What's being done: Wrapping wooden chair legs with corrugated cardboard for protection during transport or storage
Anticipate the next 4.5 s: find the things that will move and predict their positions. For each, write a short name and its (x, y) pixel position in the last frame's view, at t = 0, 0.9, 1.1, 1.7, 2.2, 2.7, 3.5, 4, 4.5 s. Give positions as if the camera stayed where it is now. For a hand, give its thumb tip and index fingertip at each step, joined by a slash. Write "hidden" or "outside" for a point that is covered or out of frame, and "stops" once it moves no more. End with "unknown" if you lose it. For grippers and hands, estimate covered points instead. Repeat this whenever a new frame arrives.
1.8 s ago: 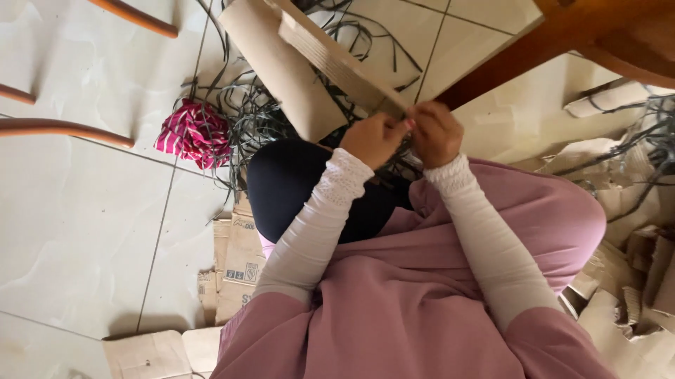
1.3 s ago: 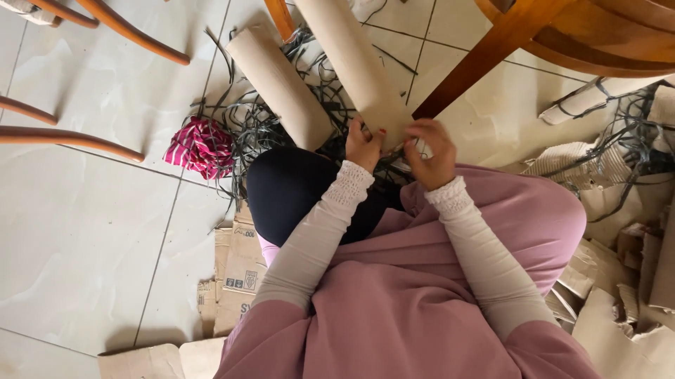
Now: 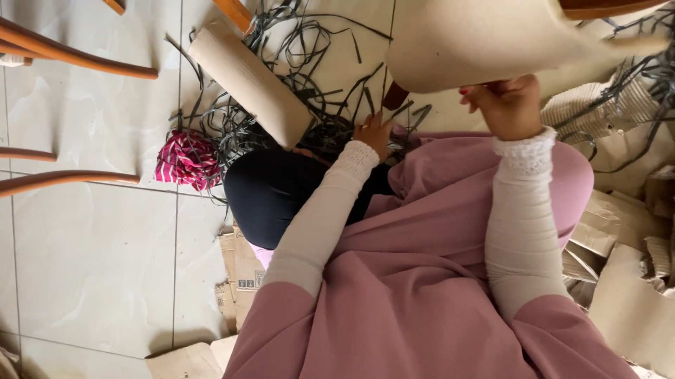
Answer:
curved corrugated cardboard sheet: (490, 40) (417, 53) (417, 56) stops
black plastic tying strip: hidden hidden (382, 125) (415, 120) (389, 110) (533, 112) (517, 36) outside (414, 7)
left hand: (388, 153)/(393, 124) (386, 169)/(384, 165) (388, 167)/(381, 164) (388, 143)/(398, 161) (382, 116)/(373, 130) (473, 354)/(534, 349) (506, 368)/outside (364, 32)/outside (362, 31)/(360, 32)
right hand: (462, 84)/(463, 91) (431, 88)/(429, 83) (432, 92)/(433, 75) (431, 115)/(431, 126) (430, 117)/(426, 118) (613, 131)/(605, 130) (538, 39)/(532, 39) (513, 11)/(506, 20) (494, 60)/(499, 35)

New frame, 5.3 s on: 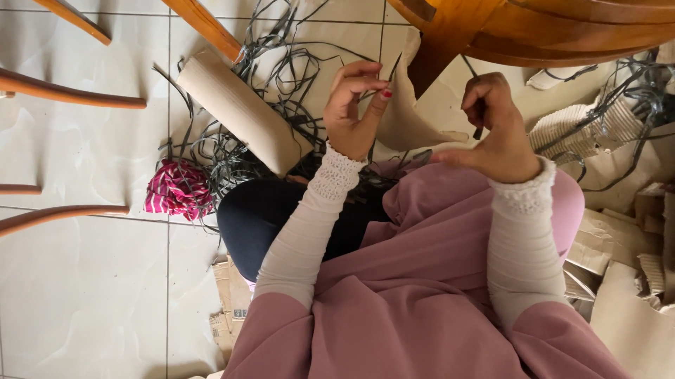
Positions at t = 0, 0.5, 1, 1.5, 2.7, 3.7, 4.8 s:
curved corrugated cardboard sheet: (406, 118) (418, 90) (416, 82) (411, 90) (414, 68) (416, 63) (414, 79)
black plastic tying strip: (397, 65) (392, 59) (415, 78) (420, 83) (406, 62) (402, 58) (396, 45)
left hand: (387, 89)/(385, 84) (387, 91)/(383, 85) (445, 135)/(444, 136) (454, 144)/(457, 145) (447, 106)/(454, 104) (437, 100)/(441, 107) (394, 83)/(392, 83)
right hand: (434, 156)/(469, 110) (429, 79)/(490, 68) (415, 57)/(473, 54) (429, 72)/(460, 87) (438, 101)/(454, 120) (470, 97)/(457, 111) (422, 102)/(418, 119)

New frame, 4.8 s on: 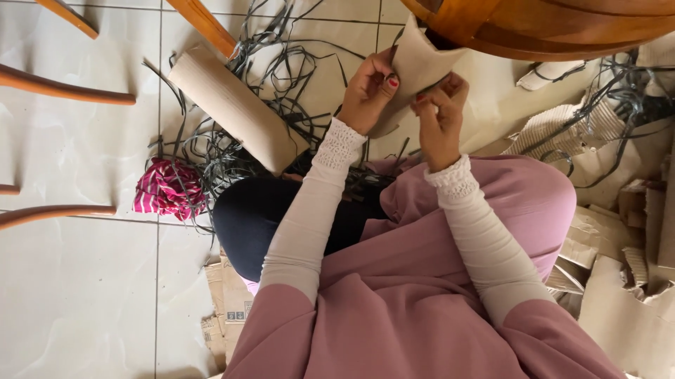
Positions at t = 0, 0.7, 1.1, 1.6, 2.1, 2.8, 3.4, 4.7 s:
curved corrugated cardboard sheet: (413, 76) (416, 67) (418, 62) (413, 65) (427, 60) (423, 57) (418, 64) (414, 65)
black plastic tying strip: (397, 42) (387, 50) (393, 43) (383, 17) (415, 53) (417, 61) (416, 67) (419, 69)
left hand: (395, 79)/(392, 79) (400, 69)/(394, 75) (399, 57)/(393, 67) (391, 51)/(386, 57) (435, 91)/(434, 93) (415, 98)/(430, 114) (411, 38)/(418, 28) (432, 76)/(426, 33)
right hand: (421, 99)/(418, 115) (436, 85)/(423, 99) (444, 67)/(441, 89) (444, 76)/(445, 92) (452, 83)/(439, 92) (421, 98)/(421, 112) (438, 90)/(431, 112) (465, 73)/(457, 96)

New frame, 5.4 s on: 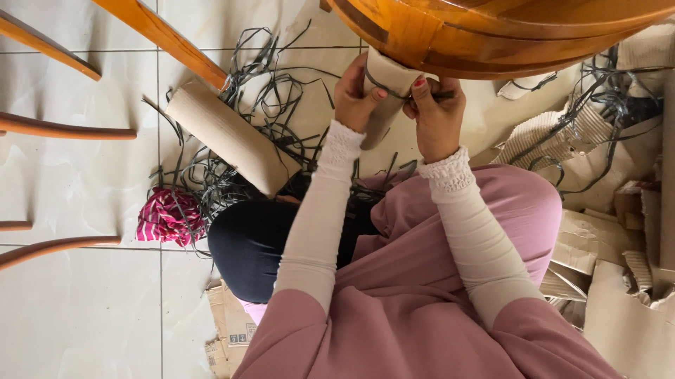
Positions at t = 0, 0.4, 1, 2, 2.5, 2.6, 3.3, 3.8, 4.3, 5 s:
curved corrugated cardboard sheet: (388, 93) (385, 93) (381, 95) (382, 94) (382, 94) (380, 95) (387, 82) (373, 103) (378, 100) (383, 87)
black plastic tying strip: (390, 92) (388, 89) (391, 92) (385, 93) (383, 106) (380, 107) (389, 97) (389, 98) (394, 103) (407, 104)
left hand: (385, 92)/(379, 50) (379, 88)/(371, 63) (373, 72)/(385, 50) (371, 49)/(360, 71) (365, 62)/(355, 84) (366, 60)/(351, 86) (369, 45)/(377, 39) (358, 79)/(350, 45) (376, 115)/(382, 102) (396, 111)/(408, 114)
right hand: (418, 76)/(422, 73) (416, 73)/(412, 74) (419, 69)/(443, 87) (415, 67)/(432, 84) (414, 82)/(426, 62) (407, 80)/(426, 59) (409, 79)/(415, 72) (414, 84)/(433, 73) (402, 117)/(390, 108) (414, 100)/(405, 101)

